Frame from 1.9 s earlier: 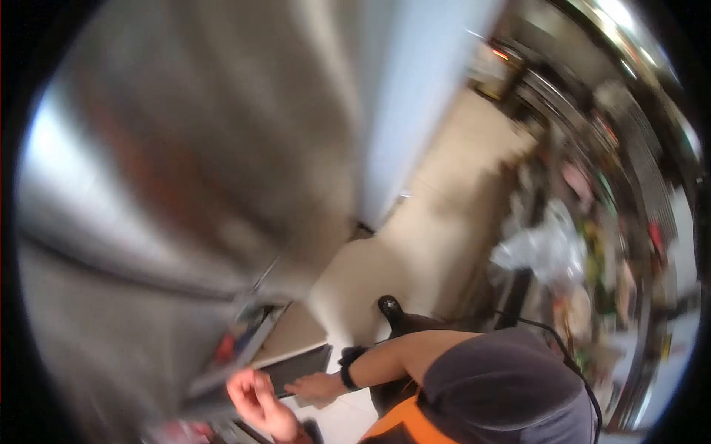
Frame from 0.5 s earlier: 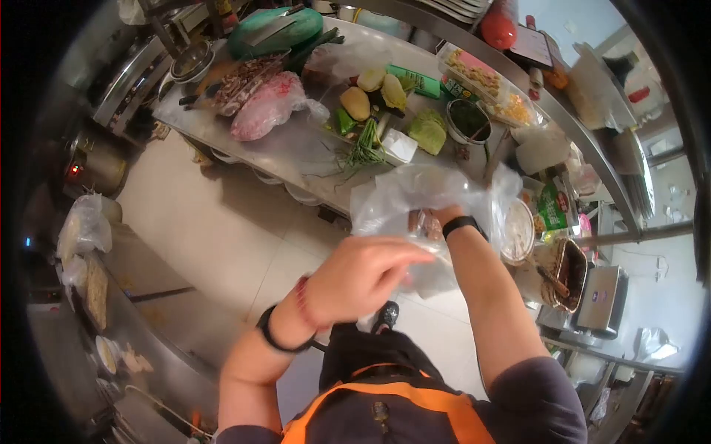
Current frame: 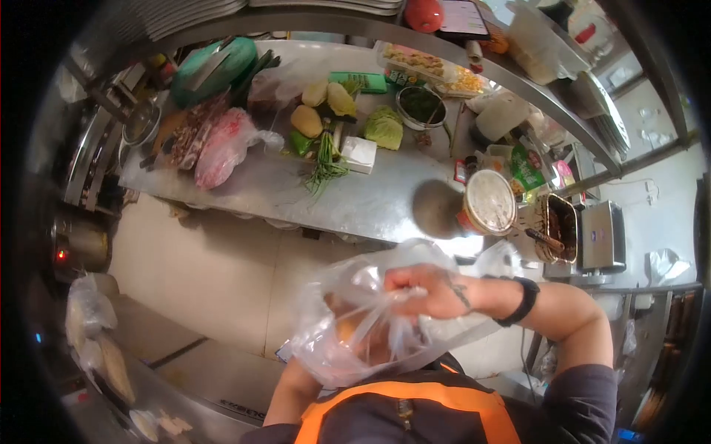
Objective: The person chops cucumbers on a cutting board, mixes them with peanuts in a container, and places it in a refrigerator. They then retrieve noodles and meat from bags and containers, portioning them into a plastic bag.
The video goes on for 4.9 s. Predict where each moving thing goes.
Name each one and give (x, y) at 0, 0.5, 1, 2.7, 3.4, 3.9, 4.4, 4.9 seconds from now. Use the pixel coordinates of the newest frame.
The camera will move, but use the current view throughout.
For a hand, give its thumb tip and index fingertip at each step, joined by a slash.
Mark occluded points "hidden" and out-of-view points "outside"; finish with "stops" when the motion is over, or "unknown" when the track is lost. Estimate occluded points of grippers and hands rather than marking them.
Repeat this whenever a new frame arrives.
large clear plastic bag: (361, 322) (323, 308) (436, 342) hidden hidden hidden hidden hidden
knotted clear bag of brown meat: (367, 322) (423, 186) (425, 193) (425, 193) (425, 193) (425, 193) hidden hidden
left hand: (335, 293)/(352, 286) (282, 347)/(304, 324) (469, 358)/(477, 345) unknown
right hand: (396, 300)/(385, 285) (433, 178)/(437, 169) (490, 365)/(477, 323) unknown

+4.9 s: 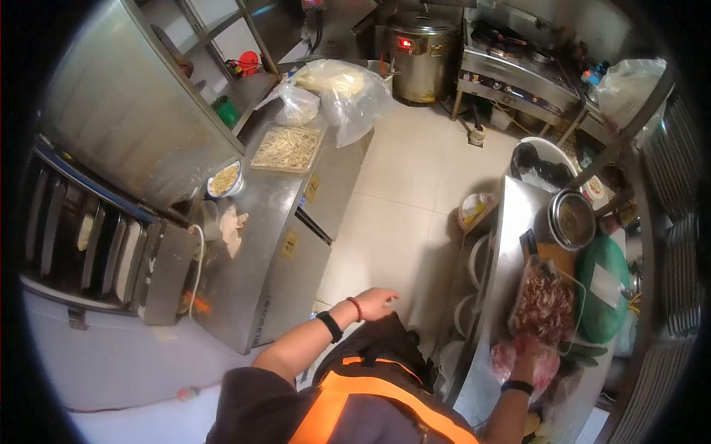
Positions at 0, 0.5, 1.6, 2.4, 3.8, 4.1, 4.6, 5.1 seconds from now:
clear plastic bag with red lettering: (295, 104) (295, 104) (305, 105) (298, 84) (313, 96) (311, 103) (302, 67) (301, 62)
bundle of pale noodles with an uncut end: hidden hidden (310, 88) (302, 89) (319, 119) (328, 116) (301, 66) (291, 33)
left hand: (391, 311)/(397, 298) (339, 205)/(338, 199) (287, 72)/(282, 62) (260, 75)/(257, 75) (287, 77)/(276, 62) (288, 87)/(283, 70) (288, 83)/(283, 63) (288, 80)/(282, 61)
right hand: (530, 332)/(526, 331) (541, 341)/(539, 340) (303, 66)/(302, 64) (320, 51)/(315, 49) (320, 110)/(316, 110) (330, 110)/(329, 110) (307, 56)/(299, 49) (296, 14)/(291, 8)

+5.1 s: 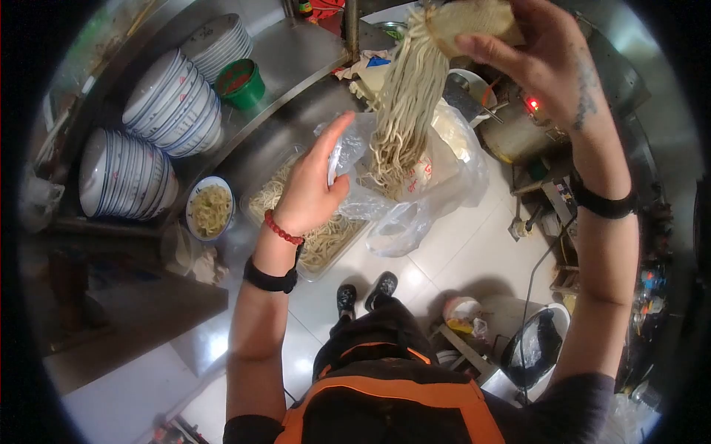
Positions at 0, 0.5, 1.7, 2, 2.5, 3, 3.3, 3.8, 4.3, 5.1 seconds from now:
clear plastic bag with red lettering: (389, 178) (392, 169) (346, 92) stops
bundle of pale noodles with an uncut end: (413, 94) (461, 53) (282, 135) (258, 152) (298, 200) (361, 157) (342, 181) (323, 167) stops
left hand: (342, 175)/(349, 116) (351, 155)/(354, 94) unknown
right hand: (477, 46)/(473, 5) outside unknown

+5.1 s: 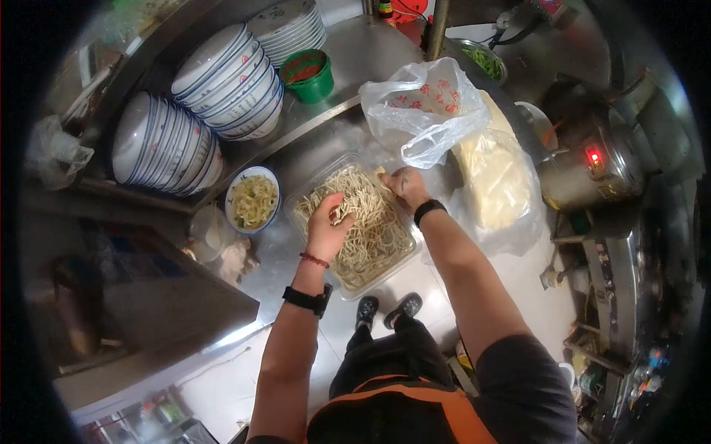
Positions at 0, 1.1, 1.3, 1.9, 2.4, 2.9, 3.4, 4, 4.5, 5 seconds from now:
clear plastic bag with red lettering: (424, 108) (424, 108) (424, 108) (413, 173) (395, 157) (410, 135) (416, 166) (401, 177) (403, 162) (441, 127)
bundle of pale noodles with an uncut end: (384, 178) (369, 220) (361, 222) (388, 159) (372, 168) (364, 154) (357, 166) (373, 199) (346, 158) (447, 143)
left hand: (352, 215)/(344, 195) (373, 229)/(364, 214) (362, 226)/(356, 210) (386, 172)/(382, 146) (374, 184)/(368, 162) (368, 163)/(365, 142) (359, 180)/(353, 163) (366, 212)/(366, 190) (359, 185)/(361, 151) (425, 150)/(431, 126)
right hand: (381, 180)/(394, 183) (401, 204)/(403, 200) (443, 157)/(445, 155) (414, 166)/(415, 163) (393, 134)/(392, 127) (398, 123)/(400, 120) (376, 236)/(373, 236) (404, 150)/(401, 140) (393, 197)/(392, 190) (437, 160)/(493, 124)

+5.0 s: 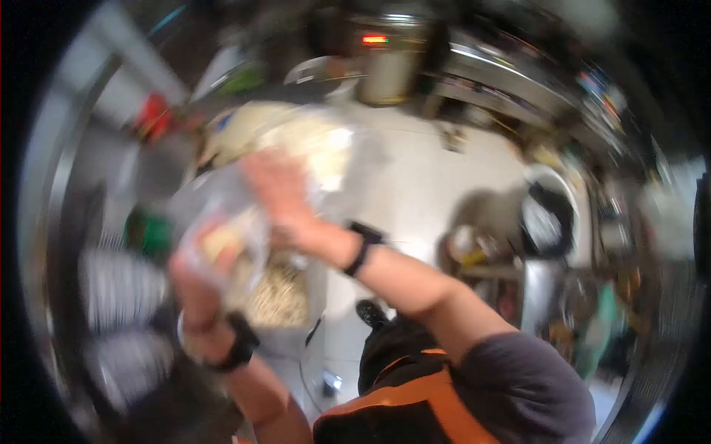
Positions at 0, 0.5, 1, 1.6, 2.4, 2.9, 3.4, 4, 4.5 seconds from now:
clear plastic bag with red lettering: (228, 211) (545, 185) (577, 227) (577, 227) (577, 227) (587, 215) (596, 204) (601, 190) (564, 203)
bundle of pale noodles with an uncut end: (220, 242) (367, 288) (551, 290) (519, 336) (553, 271) (582, 224) (595, 197) (591, 182) (554, 172)
clear rectangular container of sliced meat: hidden (562, 352) (562, 352) (560, 366) (573, 357) (584, 346) (594, 334) (593, 335) (584, 343)
left hand: (230, 246)/(219, 223) (361, 302)/(359, 293) (556, 295)/(548, 277) (516, 345)/(520, 327) (558, 270)/(560, 261) unknown
right hand: (254, 228)/(248, 165) (560, 211)/(559, 206) (562, 313)/(557, 309) (546, 392)/(547, 386) (559, 400)/(560, 398) unknown

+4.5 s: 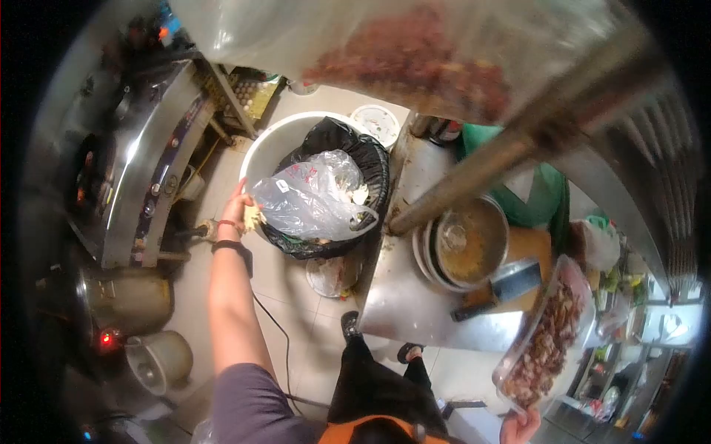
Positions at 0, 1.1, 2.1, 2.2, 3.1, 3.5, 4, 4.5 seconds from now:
clear plastic bag with red lettering: (311, 200) (322, 158) (654, 363) (658, 361) (623, 306) (636, 321) (616, 309) (606, 312)
bundle of pale noodles with an uncut end: (252, 215) (256, 140) outside (630, 416) (600, 308) (625, 345) (616, 318) (606, 293)
clear rectangular container of sliced meat: (544, 336) (549, 327) (576, 348) (584, 351) (619, 396) (627, 380) (640, 357) (622, 327)
left hand: (248, 201)/(242, 178) (262, 154)/(270, 88) unknown
right hand: (531, 404)/(530, 393) (537, 395)/(541, 405) (568, 397)/(569, 398) (574, 399)/(574, 400) (591, 431)/(593, 427) (605, 413)/(606, 415) (629, 392)/(628, 392) (627, 346)/(626, 347)

